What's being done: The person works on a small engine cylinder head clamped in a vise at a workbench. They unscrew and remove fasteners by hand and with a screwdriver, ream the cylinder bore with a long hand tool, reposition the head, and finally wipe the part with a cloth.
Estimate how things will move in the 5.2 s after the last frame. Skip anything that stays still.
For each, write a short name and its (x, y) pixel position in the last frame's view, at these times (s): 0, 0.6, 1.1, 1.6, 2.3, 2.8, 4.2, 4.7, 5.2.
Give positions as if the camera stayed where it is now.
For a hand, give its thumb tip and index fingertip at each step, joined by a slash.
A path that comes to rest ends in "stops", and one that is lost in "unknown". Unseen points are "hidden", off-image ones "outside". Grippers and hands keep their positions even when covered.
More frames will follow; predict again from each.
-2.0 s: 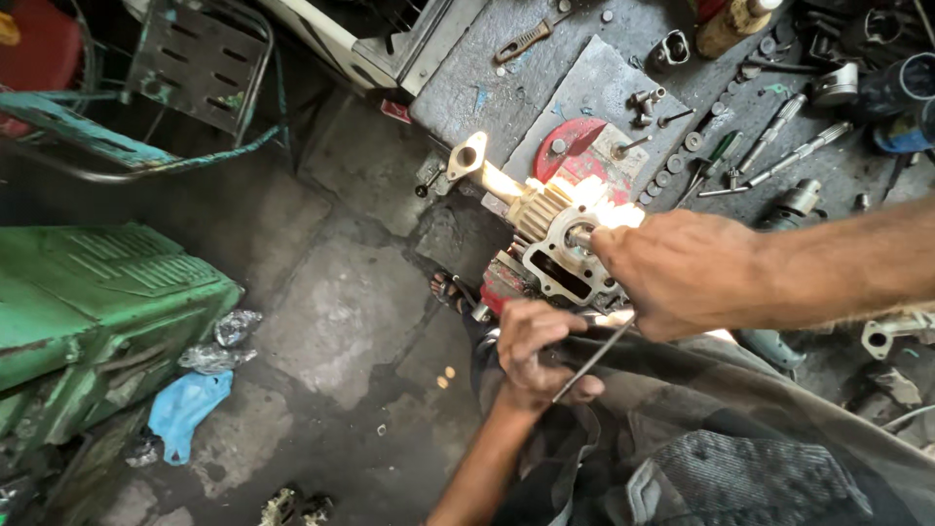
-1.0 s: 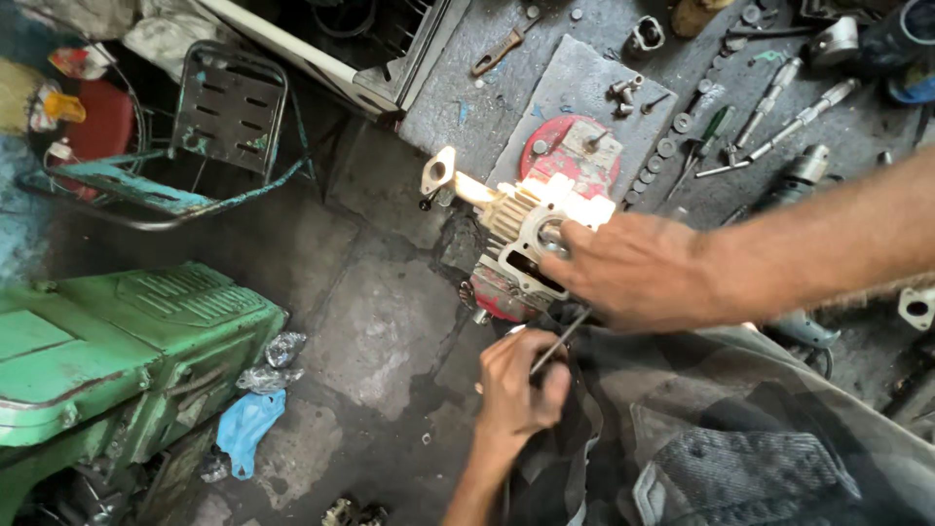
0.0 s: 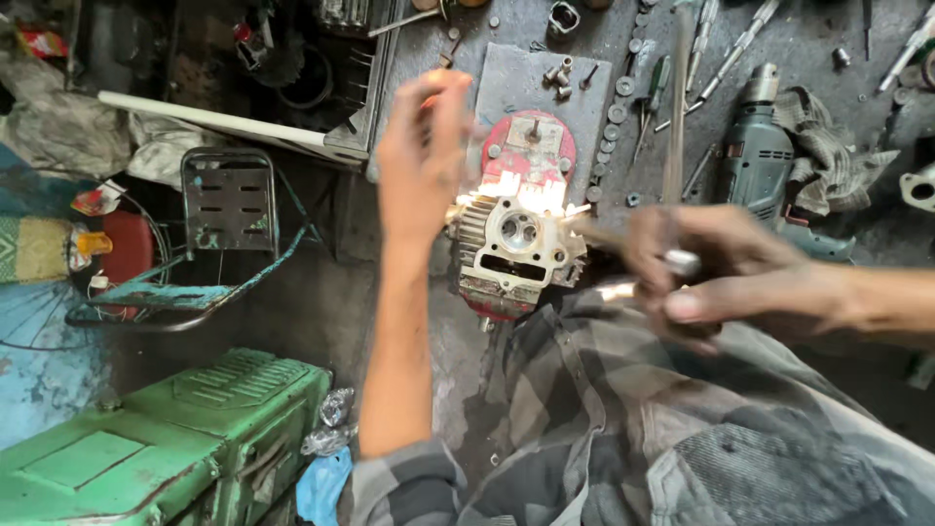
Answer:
thin steel handle rod: (676, 131) (729, 147) (650, 167) hidden hidden hidden (559, 293) (585, 300) (566, 322)
steel reamer tool shaft: (628, 244) (720, 125) hidden hidden hidden (607, 205) (519, 224) (527, 219) (527, 223)
left hand: (453, 105)/(455, 89) (427, 369)/(430, 369) (452, 424)/(458, 431) (441, 435)/(439, 422) (436, 448)/(427, 427) (435, 449)/(428, 467) (590, 340)/(581, 308) (587, 328)/(597, 341) (548, 326)/(551, 325)
right hand: (667, 311)/(652, 276) (697, 165)/(691, 190) (680, 188)/(670, 156) (657, 201)/(658, 199) (629, 229)/(638, 238) (633, 212)/(630, 202) (596, 214)/(541, 204) (583, 226)/(580, 205) (592, 248)/(575, 216)

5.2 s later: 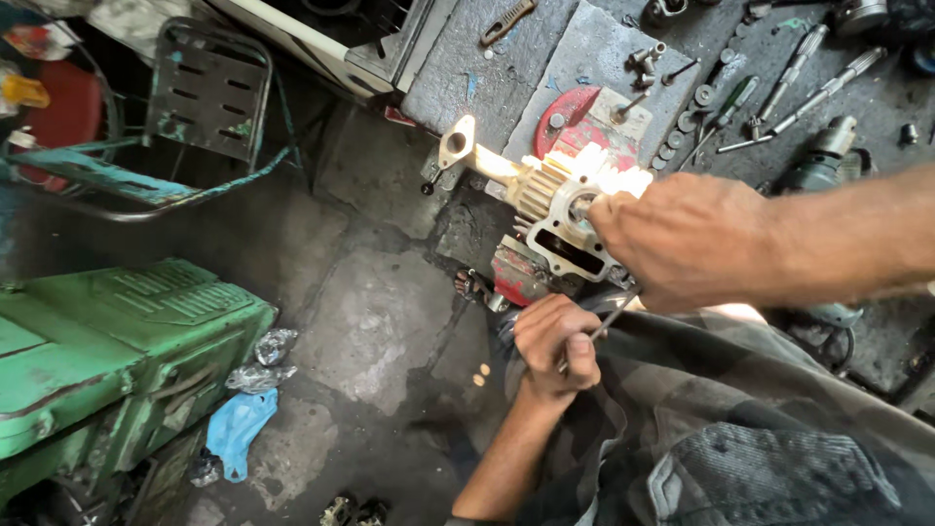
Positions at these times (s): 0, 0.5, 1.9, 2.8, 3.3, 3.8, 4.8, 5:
thin steel handle rod: (602, 326) (676, 202) (659, 238) (784, 198) (812, 208) (658, 201) (709, 182) (709, 182)
steel reamer tool shaft: (587, 209) (621, 227) (631, 235) (646, 175) (708, 160) (665, 168) (728, 200) (728, 200)
left hand: (585, 326)/(582, 325) (752, 40)/(715, 19) (809, 148)/(784, 128) (651, 213)/(647, 210) (714, 165)/(701, 172) (679, 185)/(662, 175) (704, 260)/(699, 248) (719, 289)/(711, 280)
right hand: (653, 256)/(642, 216) (638, 200)/(608, 236) (647, 230)/(606, 237) (813, 252)/(782, 240) (846, 267)/(828, 258) (743, 277)/(730, 267) (723, 310)/(701, 270) (721, 286)/(713, 260)

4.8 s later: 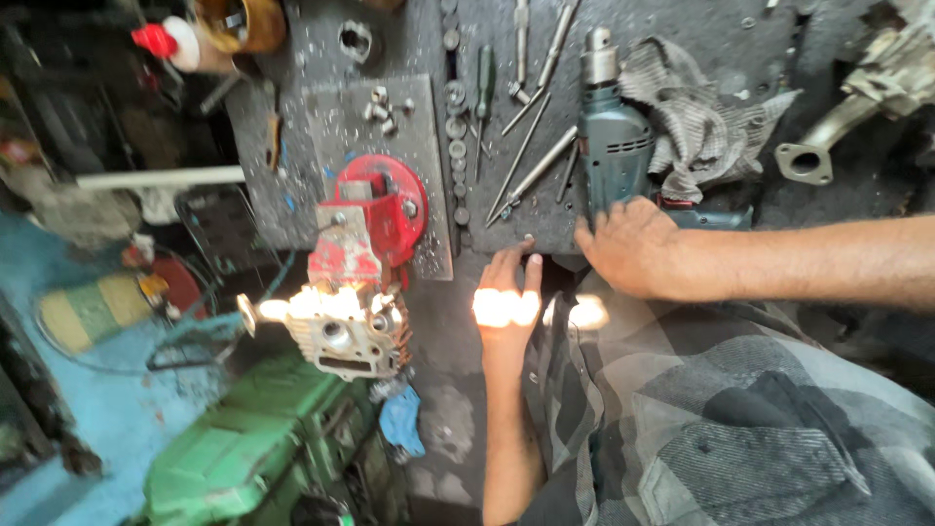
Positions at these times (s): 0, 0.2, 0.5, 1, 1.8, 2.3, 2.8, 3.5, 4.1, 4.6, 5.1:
smartphone: hidden hidden hidden hidden hidden hidden hidden hidden (77, 379) (135, 324) (136, 320)
left hand: (533, 253)/(529, 238) (565, 270)/(565, 257) (625, 305)/(634, 283) (568, 425)/(562, 390) (461, 513)/(457, 500) outside outside (47, 490)/(75, 457) (92, 398)/(83, 379) (112, 327)/(136, 315) (109, 325)/(126, 322)
right hand: (611, 264)/(583, 226) (604, 237)/(593, 208) (601, 228)/(587, 199) (563, 321)/(546, 300) (466, 439)/(452, 423) (417, 504)/(414, 483) (293, 477)/(298, 466) (209, 338)/(215, 322) (179, 320)/(187, 303) (228, 307)/(248, 298) (249, 313)/(270, 310)

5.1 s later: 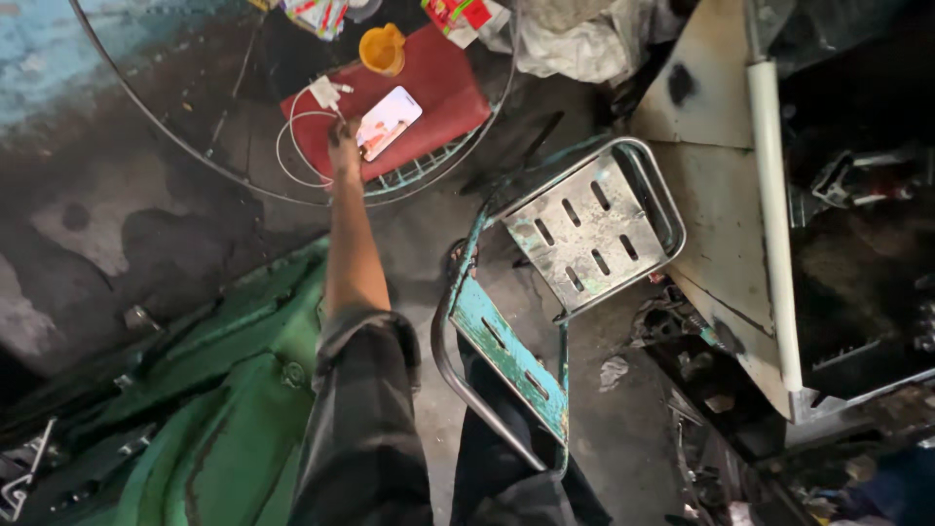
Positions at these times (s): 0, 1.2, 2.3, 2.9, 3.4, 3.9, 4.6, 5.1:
left hand: (355, 69)/(342, 68) outside outside outside outside outside outside outside
right hand: (660, 487)/(648, 481) outside outside outside outside outside outside outside

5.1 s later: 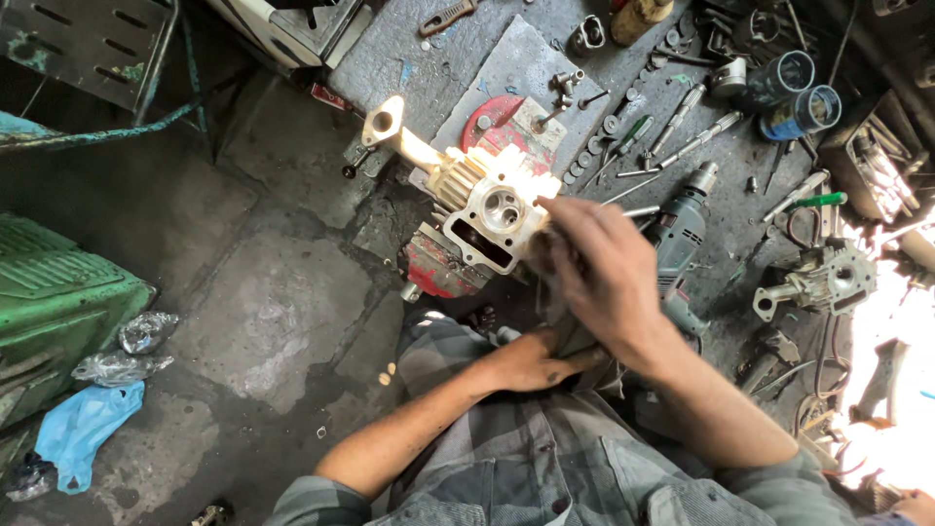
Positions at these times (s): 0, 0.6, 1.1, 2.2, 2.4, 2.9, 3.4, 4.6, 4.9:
grey striped rag: (562, 300) (375, 278) (528, 368) (602, 314) (655, 344) (605, 401) (629, 435) hidden hidden
left hand: (604, 363)/(607, 333) (591, 378)/(574, 381) (571, 353)/(564, 358) (524, 260)/(546, 260) (584, 304)/(596, 290) (547, 408)/(552, 371) (504, 455)/(505, 431) (442, 438)/(446, 424) (407, 403)/(408, 391)
right hand: (562, 246)/(553, 213) (535, 268)/(485, 206) (556, 241)/(511, 191) (573, 381)/(579, 351) (613, 384)/(650, 334) (552, 400)/(562, 356) (564, 364)/(551, 340) (586, 317)/(584, 314) (607, 285)/(611, 282)

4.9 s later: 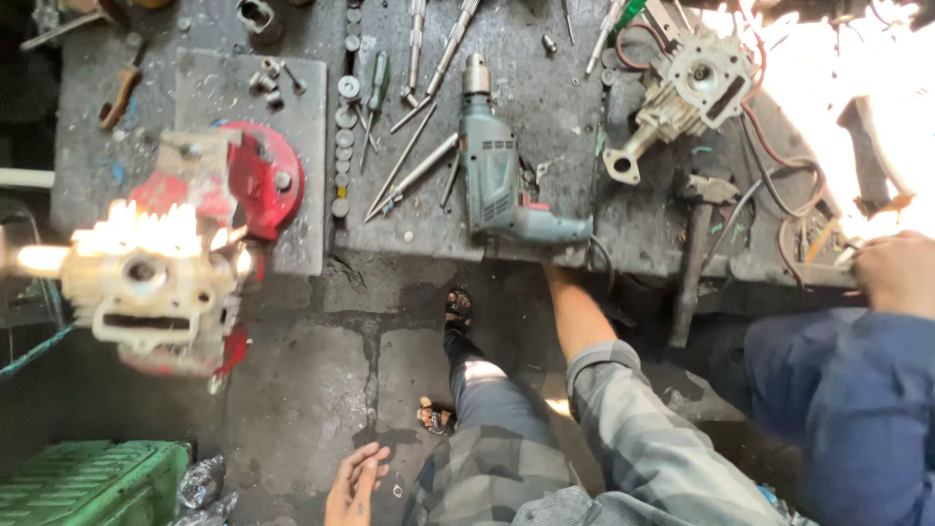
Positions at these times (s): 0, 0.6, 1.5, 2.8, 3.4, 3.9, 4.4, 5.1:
white cloth: hidden (472, 313) (288, 234) (200, 260) (269, 206) (280, 304) (268, 269) (292, 283)
left hand: (370, 460)/(373, 445) (385, 389)/(378, 366) (351, 362)/(371, 350) (294, 364)/(314, 350) (286, 372)/(305, 356) (301, 373)/(321, 358) (314, 367)/(335, 366) (308, 365)/(318, 369)
right hand: (515, 229)/(522, 223) (451, 304)/(455, 285) (257, 293)/(192, 265) (197, 301)/(141, 265) (213, 274)/(194, 250) (188, 274)/(188, 249) (174, 310)/(174, 278) (174, 280)/(173, 246)

